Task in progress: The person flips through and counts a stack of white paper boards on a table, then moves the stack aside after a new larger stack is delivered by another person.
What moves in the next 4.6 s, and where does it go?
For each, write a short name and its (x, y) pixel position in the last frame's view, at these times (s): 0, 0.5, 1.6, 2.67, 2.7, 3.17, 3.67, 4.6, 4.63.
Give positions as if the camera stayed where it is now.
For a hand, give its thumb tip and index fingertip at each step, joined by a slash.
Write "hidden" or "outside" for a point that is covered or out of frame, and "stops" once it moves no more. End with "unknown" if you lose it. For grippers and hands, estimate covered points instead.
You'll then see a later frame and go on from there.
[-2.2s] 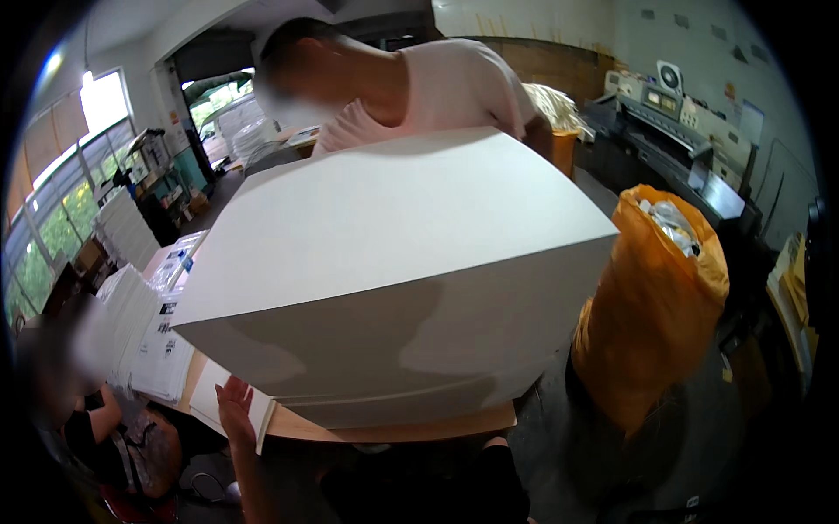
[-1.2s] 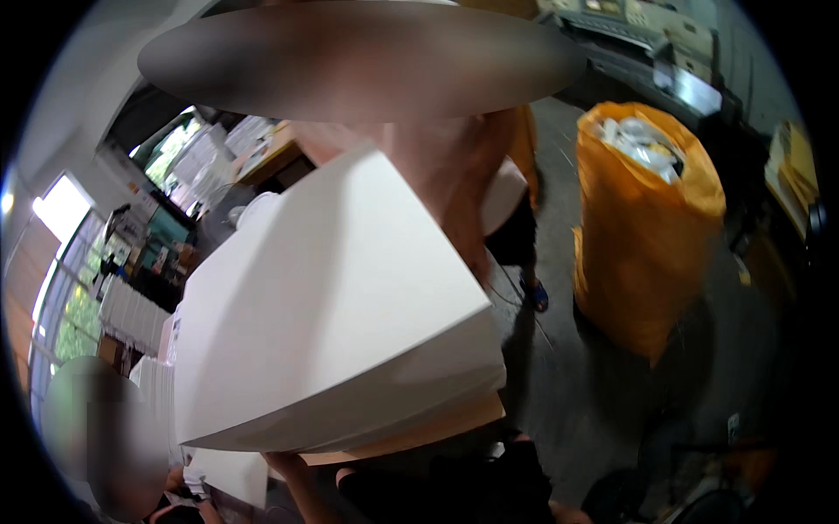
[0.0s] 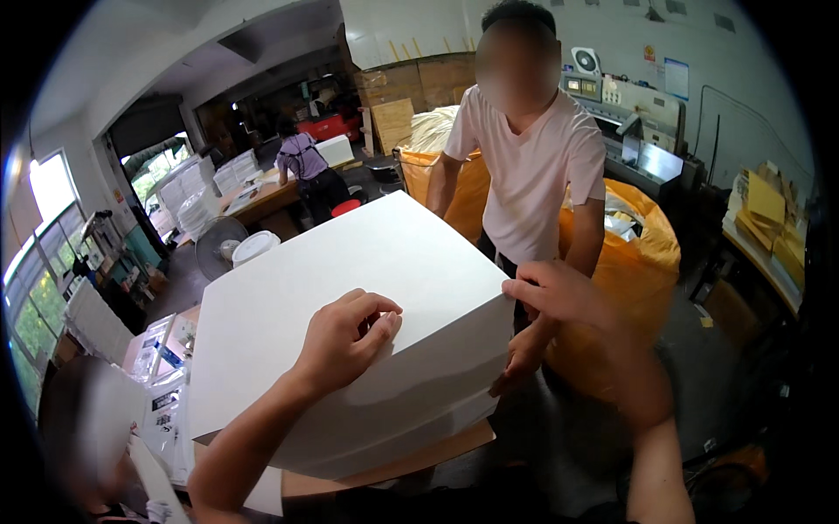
batch of white paper boards: (338, 295) (319, 288) (318, 291) (314, 293) (314, 293) (318, 286) (336, 278) (328, 270) (329, 270)
left hand: (386, 319)/(391, 316) (381, 318)/(377, 305) (402, 347)/(398, 310) (398, 341)/(410, 292) (399, 342)/(410, 293) (400, 342)/(407, 289) (401, 326)/(400, 276) (414, 348)/(419, 295) (412, 346)/(419, 293)
right hand: (506, 285)/(523, 298) (469, 218)/(485, 251) (473, 214)/(484, 241) (475, 211)/(488, 241) (476, 211)/(488, 241) (446, 332)/(455, 305) (486, 310)/(491, 298) (485, 233)/(489, 257) (485, 232)/(489, 257)

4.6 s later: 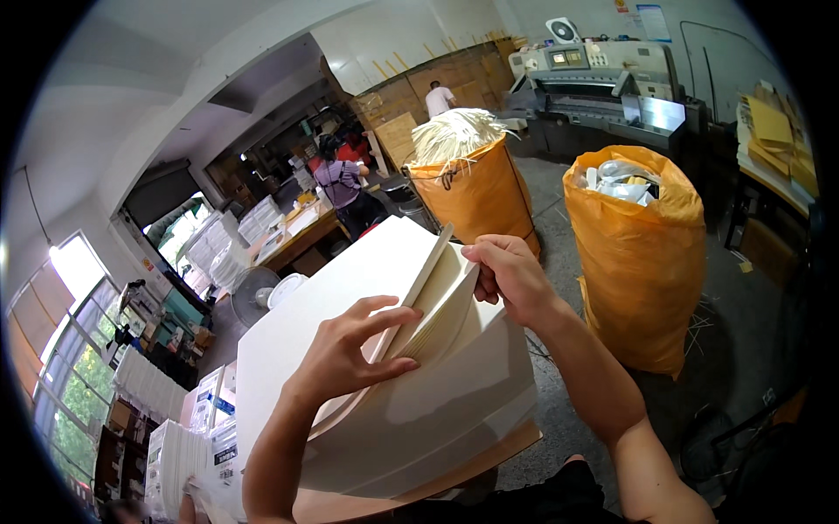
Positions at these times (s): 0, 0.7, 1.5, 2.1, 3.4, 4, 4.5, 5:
left hand: (417, 368)/(415, 318) (411, 362)/(417, 319) (404, 353)/(413, 317) (410, 364)/(418, 315) (403, 329)/(435, 301) (412, 343)/(424, 316) (411, 352)/(427, 313) (417, 361)/(422, 320)
right hand: (466, 246)/(476, 269) (468, 247)/(480, 272) (467, 246)/(481, 270) (488, 246)/(499, 269) (485, 293)/(517, 300) (463, 258)/(476, 281) (473, 249)/(485, 277) (472, 250)/(481, 277)

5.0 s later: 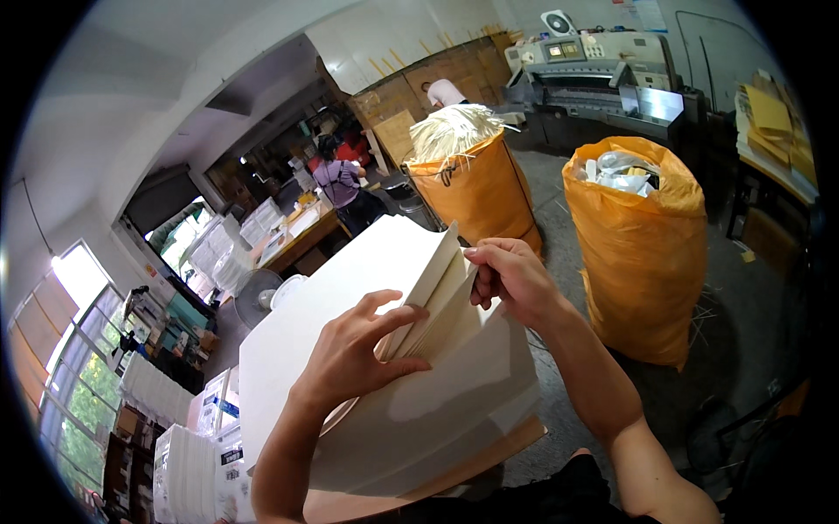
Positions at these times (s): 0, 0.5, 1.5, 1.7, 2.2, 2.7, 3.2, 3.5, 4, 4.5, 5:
left hand: (418, 357)/(422, 316) (405, 338)/(422, 309) (423, 355)/(430, 310) (415, 357)/(425, 308) (430, 346)/(426, 281) (414, 327)/(434, 281) (433, 356)/(435, 309) (430, 359)/(436, 308) (414, 343)/(434, 311) (419, 346)/(433, 305) (427, 355)/(436, 311)
right hand: (471, 245)/(481, 271) (469, 247)/(480, 271) (486, 241)/(492, 264) (476, 305)/(487, 293) (462, 351)/(458, 329) (464, 264)/(484, 284) (480, 254)/(492, 277) stops

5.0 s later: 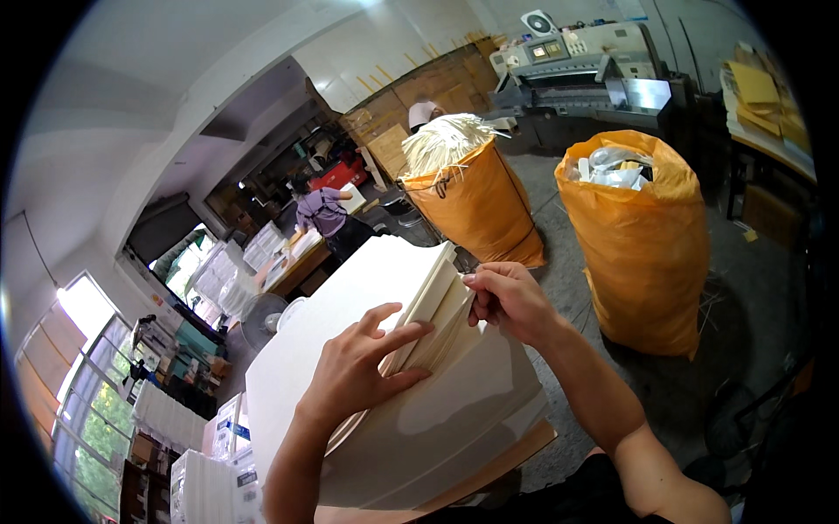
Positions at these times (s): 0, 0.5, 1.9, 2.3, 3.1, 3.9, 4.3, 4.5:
batch of white paper boards: (343, 322) (337, 326) (302, 381) (293, 426) (233, 484) outside outside (327, 519)
left hand: (421, 372)/(427, 329) (424, 372)/(432, 331) (276, 476)/(262, 472) outside (270, 506)/(268, 477) outside outside outside
right hand: (467, 275)/(481, 296) (469, 274)/(480, 294) (441, 416)/(442, 364) (455, 410)/(457, 375) (402, 440)/(404, 379) outside/(300, 520) (401, 517)/(400, 510) (392, 511)/(394, 509)

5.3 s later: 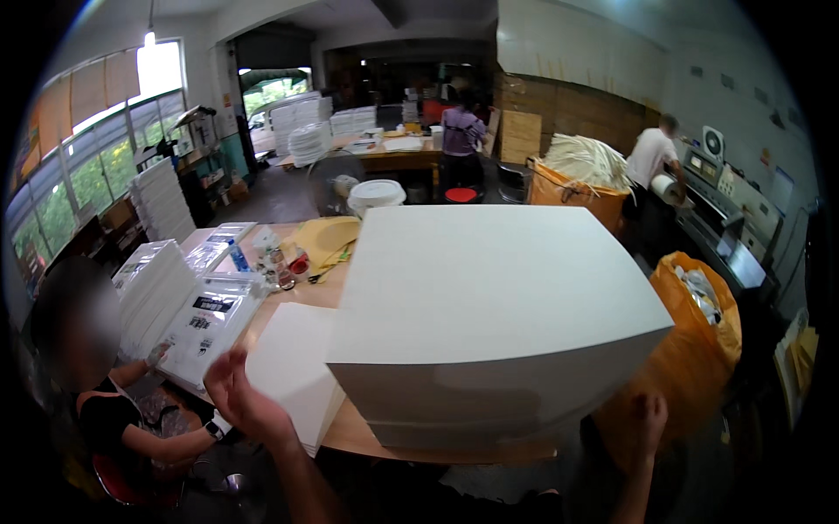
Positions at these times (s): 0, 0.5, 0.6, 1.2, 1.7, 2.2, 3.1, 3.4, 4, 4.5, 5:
batch of white paper boards: (492, 284) (492, 284) (492, 284) (514, 269) (514, 259) (499, 265) (500, 257) (502, 262) (492, 257) (505, 264) (505, 262)
left hand: (246, 372)/(243, 357) (588, 318)/(588, 316) (589, 319)/(587, 318) (585, 310)/(587, 301) (593, 340)/(594, 301) (589, 333)/(597, 306) (591, 317)/(606, 290) (596, 327)/(619, 301) (590, 327)/(612, 288) (581, 335)/(603, 300) (590, 325)/(598, 288)
right hand: (651, 397)/(642, 399) (670, 323)/(664, 334) (671, 317)/(665, 335) (678, 262)/(674, 290) (673, 260)/(673, 286) (670, 255)/(666, 273) (669, 259)/(667, 282) (672, 255)/(670, 278) (636, 327)/(641, 313) (610, 355)/(606, 329) (661, 313)/(662, 327)

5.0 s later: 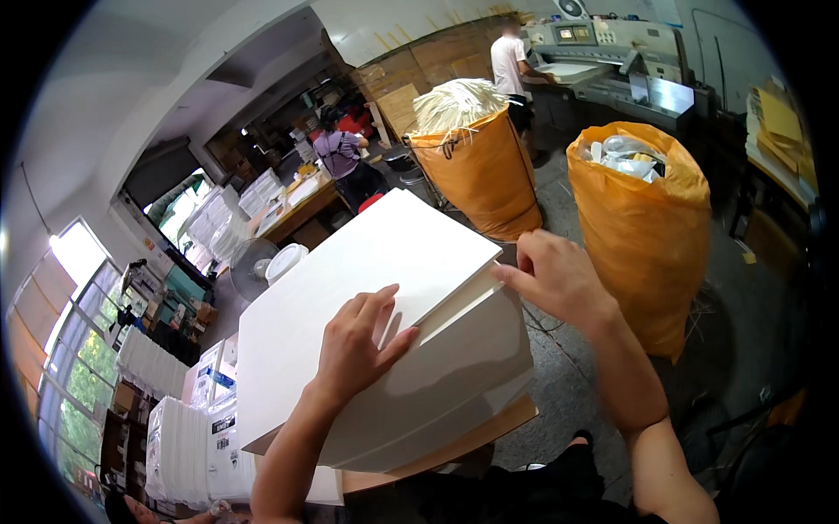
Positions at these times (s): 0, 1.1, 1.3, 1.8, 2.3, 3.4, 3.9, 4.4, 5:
batch of white paper boards: (357, 288) (341, 281) (342, 281) (339, 282) (337, 284) (350, 285) (363, 276) (343, 274) (342, 273)
left hand: (409, 330)/(397, 290) (394, 329)/(407, 290) (389, 314)/(416, 283) (399, 329)/(408, 288) (409, 339)/(411, 296) (415, 350)/(434, 304) (419, 325)/(410, 264) (407, 302)/(433, 275) (422, 335)/(424, 283)
right hand: (499, 264)/(521, 271) (461, 216)/(472, 245) (449, 230)/(466, 254) (463, 222)/(475, 249) (465, 216)/(476, 242) (450, 357)/(442, 308) (471, 308)/(481, 290) (466, 230)/(481, 254) (469, 227)/(482, 250)

